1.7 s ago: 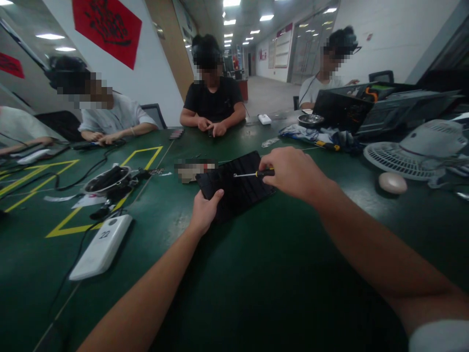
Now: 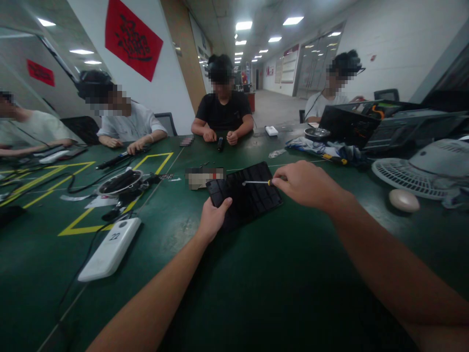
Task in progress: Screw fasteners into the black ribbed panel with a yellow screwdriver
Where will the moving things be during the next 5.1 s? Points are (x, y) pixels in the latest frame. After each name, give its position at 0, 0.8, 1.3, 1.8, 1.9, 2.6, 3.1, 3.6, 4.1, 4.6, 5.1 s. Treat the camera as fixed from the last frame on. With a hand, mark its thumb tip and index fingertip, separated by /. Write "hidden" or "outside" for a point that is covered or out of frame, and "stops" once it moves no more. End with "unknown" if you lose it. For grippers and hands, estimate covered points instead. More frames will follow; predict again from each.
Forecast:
right hand: (275, 178)/(276, 184) (274, 179)/(274, 184) (273, 181)/(272, 184) (281, 190)/(276, 182) (282, 188)/(276, 182) (272, 179)/(269, 179) (281, 180)/(272, 176) (280, 181)/(271, 175) (277, 182)/(269, 177) (275, 181)/(271, 179) (275, 186)/(269, 181)

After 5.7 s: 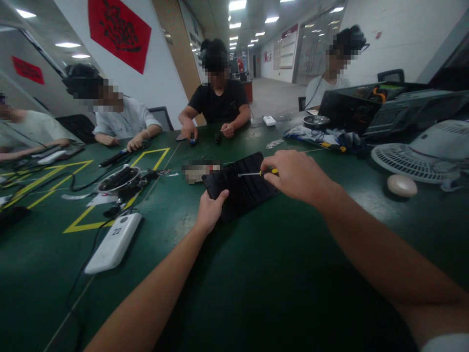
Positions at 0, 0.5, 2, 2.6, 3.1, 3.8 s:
right hand: (266, 173)/(263, 172) (266, 172)/(266, 172) (269, 172)/(264, 174) (269, 171)/(269, 171) (273, 174)/(273, 168) (276, 170)/(272, 168)

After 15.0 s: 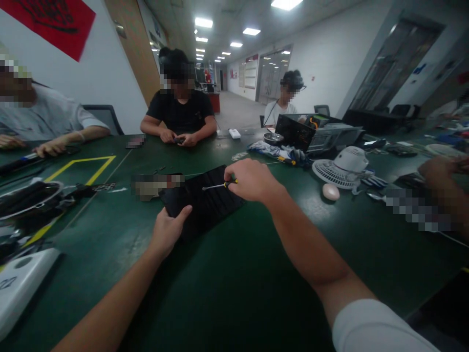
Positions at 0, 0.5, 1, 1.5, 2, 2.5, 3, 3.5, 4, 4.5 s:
yellow and black screwdriver: (224, 185) (223, 187) (236, 178) (231, 184) (225, 186) stops
right hand: (233, 183)/(226, 182) (236, 189)/(227, 187) (244, 178)/(240, 179) (242, 184)/(234, 182) (232, 184)/(229, 183) (229, 185)/(228, 187) (235, 186)/(231, 184) (231, 185)/(229, 185) stops

